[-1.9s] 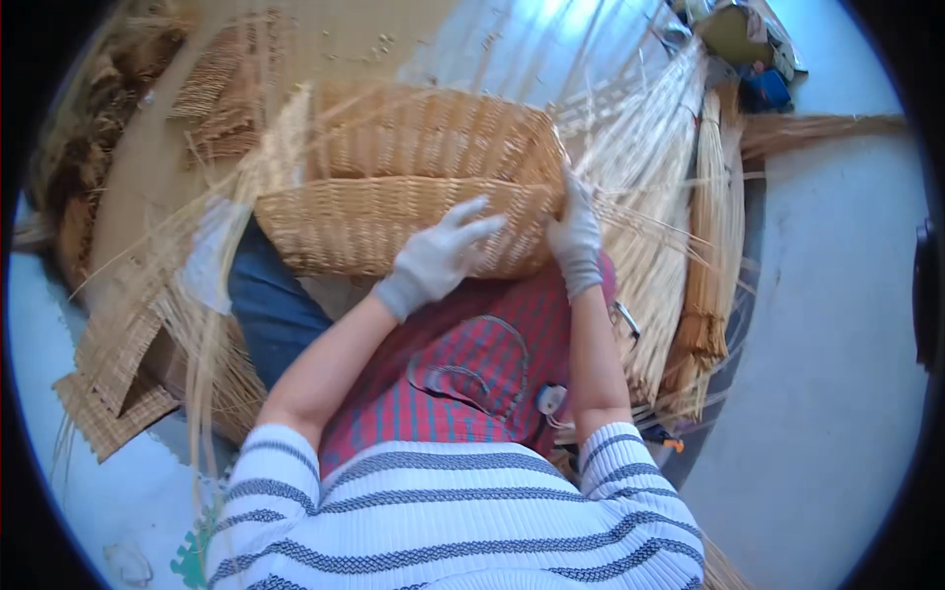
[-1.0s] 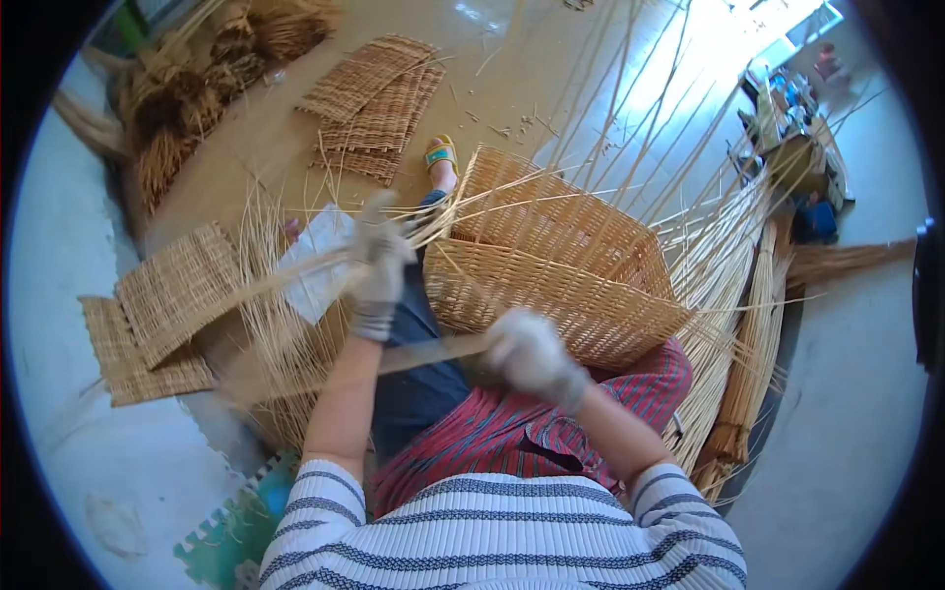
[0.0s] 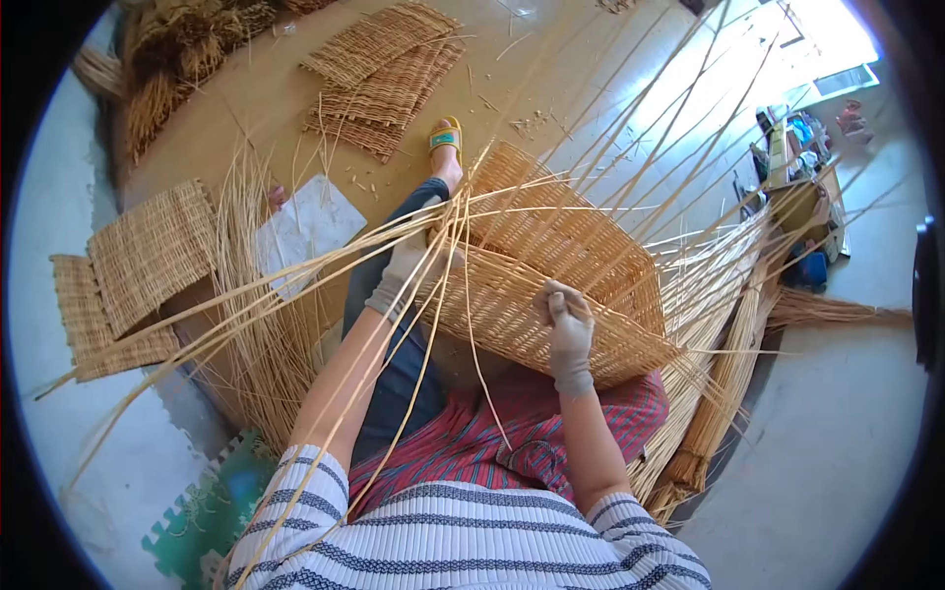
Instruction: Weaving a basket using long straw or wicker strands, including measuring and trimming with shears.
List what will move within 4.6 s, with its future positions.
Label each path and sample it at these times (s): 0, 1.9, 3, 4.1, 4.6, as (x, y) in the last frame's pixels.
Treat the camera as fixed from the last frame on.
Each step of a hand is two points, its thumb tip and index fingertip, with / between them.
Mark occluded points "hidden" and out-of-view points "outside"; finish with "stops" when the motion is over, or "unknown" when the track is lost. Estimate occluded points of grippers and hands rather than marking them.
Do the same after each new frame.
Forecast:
partly woven wicker basket: (543, 268) (567, 282) (605, 311) (561, 288) (565, 290)
left hand: (447, 230)/(443, 210) (579, 317)/(619, 304) (655, 352)/(662, 331) (404, 259)/(412, 220) (406, 249)/(420, 221)
right hand: (551, 297)/(544, 291) (661, 320)/(670, 309) (661, 353)/(700, 332) (478, 166)/(518, 194) (503, 160)/(515, 152)

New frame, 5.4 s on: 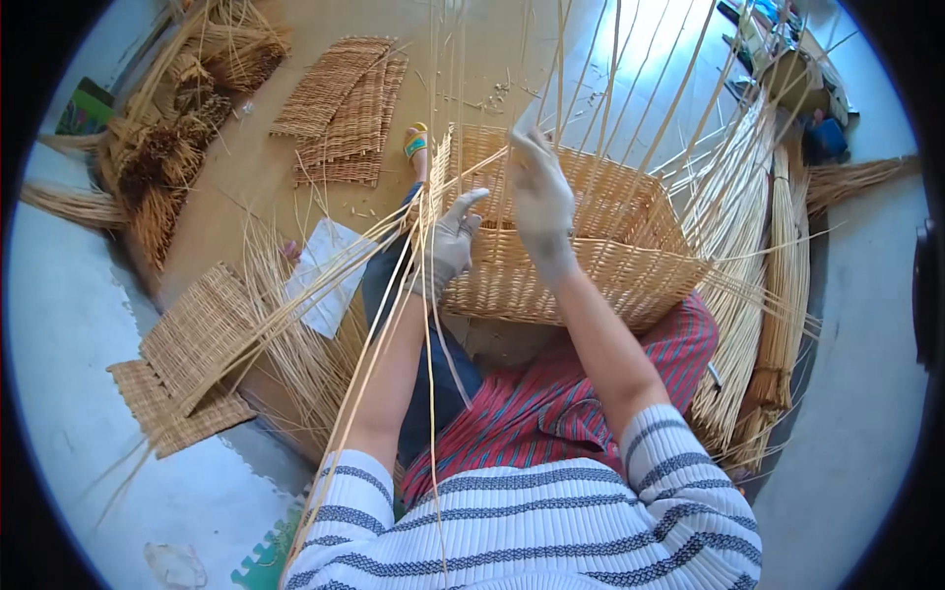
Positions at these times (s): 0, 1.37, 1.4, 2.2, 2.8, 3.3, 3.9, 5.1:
partly woven wicker basket: (569, 233) (563, 235) (561, 234) (554, 235) (518, 237) (523, 228) (547, 226) (559, 232)
left hand: (480, 222)/(483, 196) (595, 261)/(628, 231) (606, 258)/(641, 230) (451, 257)/(442, 243) (415, 260)/(410, 241) (442, 243)/(444, 204) (440, 211)/(426, 190) (568, 258)/(598, 230)
right hand: (523, 167)/(529, 131) (695, 242)/(710, 225) (696, 252)/(706, 240) (595, 300)/(587, 293) (387, 330)/(378, 307) (542, 279)/(530, 273) (556, 147)/(571, 116) (671, 236)/(695, 212)

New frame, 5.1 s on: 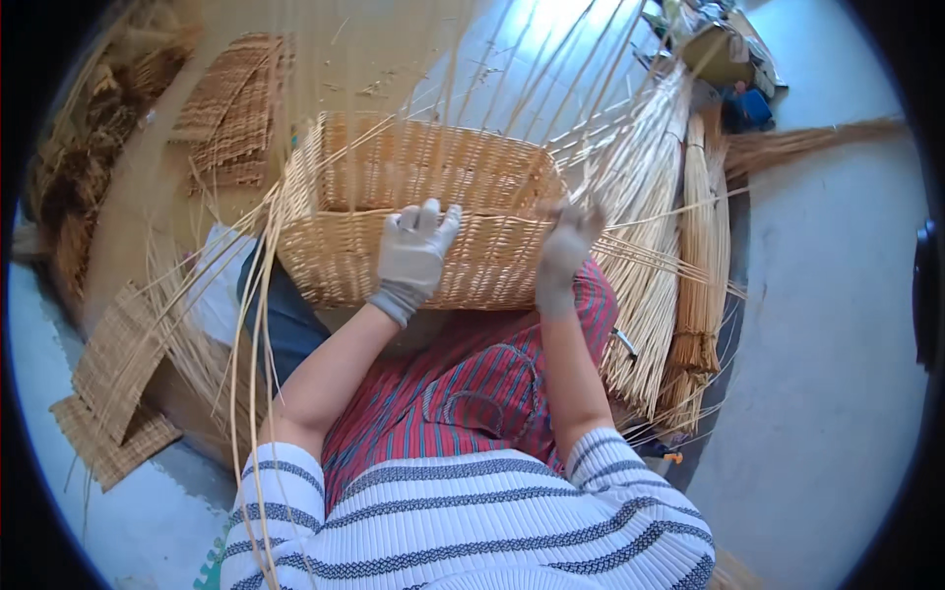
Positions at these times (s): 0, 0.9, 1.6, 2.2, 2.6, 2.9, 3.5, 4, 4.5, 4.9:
left hand: (439, 240)/(467, 207) (486, 262)/(495, 237) (283, 264)/(252, 228) (330, 245)/(336, 200) (320, 237)/(327, 190) (321, 237)/(340, 179) (328, 244)/(331, 200) (405, 203)/(390, 175) (458, 250)/(482, 213) (523, 249)/(554, 210)
right hand: (551, 206)/(580, 179) (562, 229)/(576, 211) (305, 311)/(281, 306) (438, 165)/(454, 136) (358, 167)/(371, 164) (354, 194)/(371, 158) (363, 238)/(365, 200) (445, 125)/(458, 85) (552, 177)/(558, 164) (601, 176)/(610, 145)

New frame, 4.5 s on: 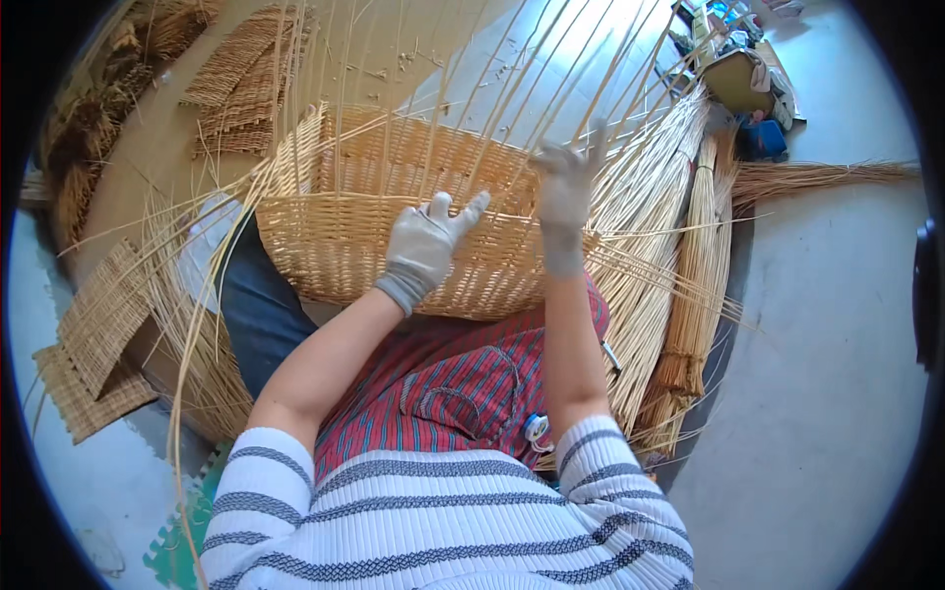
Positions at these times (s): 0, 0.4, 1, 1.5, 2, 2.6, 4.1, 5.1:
partly woven wicker basket: (416, 214) (424, 212) (403, 211) (354, 211) (369, 205) (401, 200) (436, 213) (416, 214)
left hand: (448, 239)/(476, 205) (514, 247)/(550, 211) (246, 214)/(245, 206) (266, 208)/(272, 164) (302, 183)/(292, 162) (346, 226)/(342, 193) (464, 239)/(502, 200) (309, 249)/(307, 227)
right hand: (551, 176)/(559, 163) (602, 181)/(615, 151) (422, 264)/(411, 249) (252, 312)/(247, 299) (369, 112)/(376, 89) (461, 201)/(462, 195) (556, 146)/(565, 111) (347, 216)/(343, 196)

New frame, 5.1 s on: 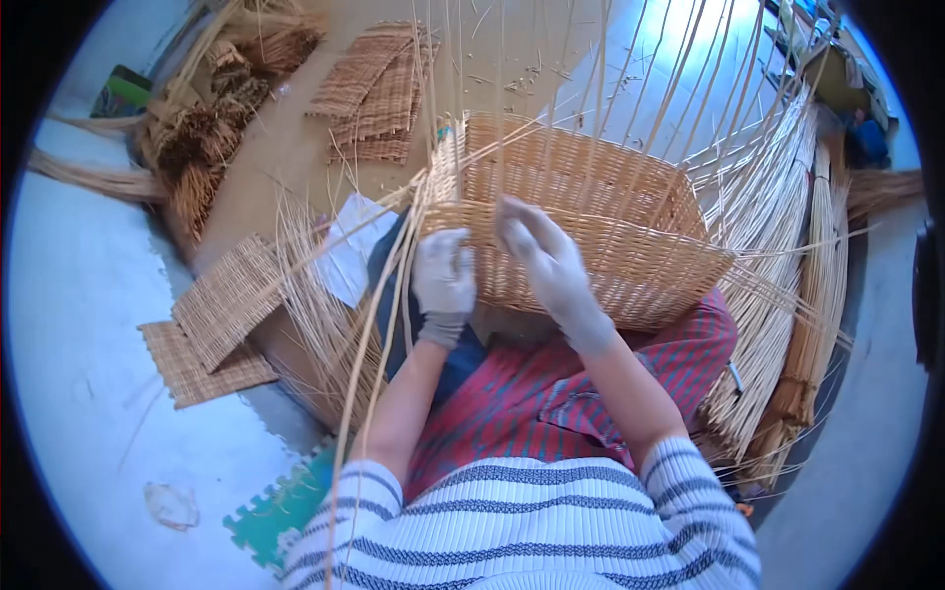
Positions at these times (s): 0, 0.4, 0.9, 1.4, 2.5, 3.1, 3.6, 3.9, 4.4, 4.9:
partly woven wicker basket: (573, 224) (576, 221) (580, 223) (574, 224) (576, 210) (567, 218) (581, 224) (575, 218) (535, 219) (520, 217)
left hand: (465, 252)/(464, 232) (433, 231)/(421, 194) (425, 228)/(416, 193) (413, 220)/(414, 197) (474, 234)/(488, 190) (592, 246)/(611, 211) (652, 263)/(682, 225) (661, 254)/(687, 236) (406, 215)/(400, 210) (419, 212)/(432, 180)
right hand: (510, 223)/(503, 204) (456, 123)/(498, 143) (450, 122)/(501, 146) (433, 135)/(440, 117) (580, 149)/(616, 107) (685, 210)/(691, 190) (728, 228)/(734, 210) (772, 290)/(782, 268) (503, 290)/(487, 277) (395, 305)/(401, 292)

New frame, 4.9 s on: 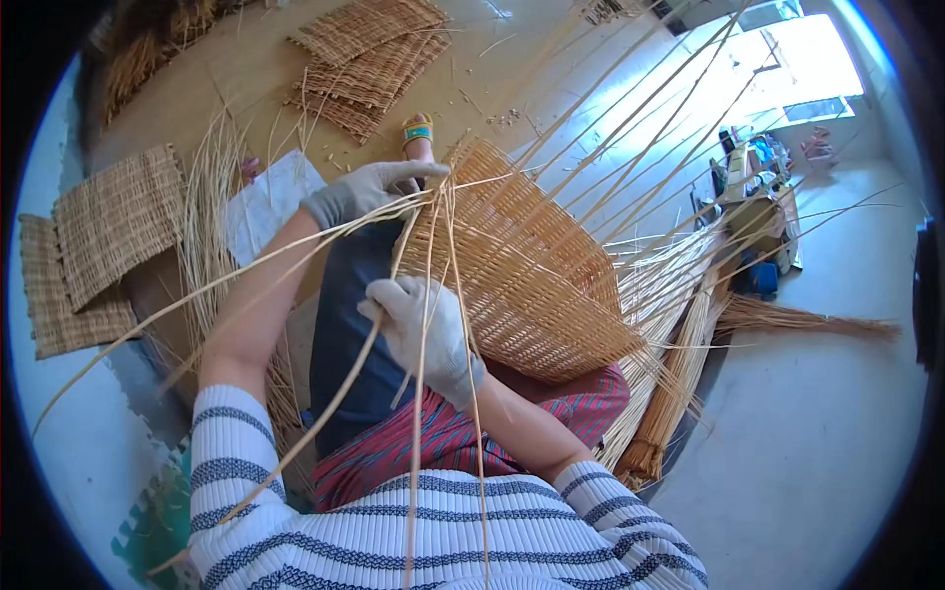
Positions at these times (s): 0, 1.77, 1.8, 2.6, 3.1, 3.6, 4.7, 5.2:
partly woven wicker basket: (517, 265) (539, 274) (538, 275) (537, 273) (535, 285) (550, 287) (526, 273) (515, 265)
left hand: (417, 217)/(440, 190) (432, 242)/(425, 225) (439, 249)/(441, 233) (526, 295)/(556, 265) (522, 298)/(555, 267) (542, 302)/(583, 286) (410, 236)/(406, 214) (451, 259)/(480, 221)
right hand: (369, 311)/(380, 299) (475, 190)/(476, 187) (477, 193)/(476, 190) (596, 292)/(605, 281) (628, 247)/(662, 231) (637, 310)/(646, 299) (390, 310)/(382, 287) (533, 224)/(539, 205)

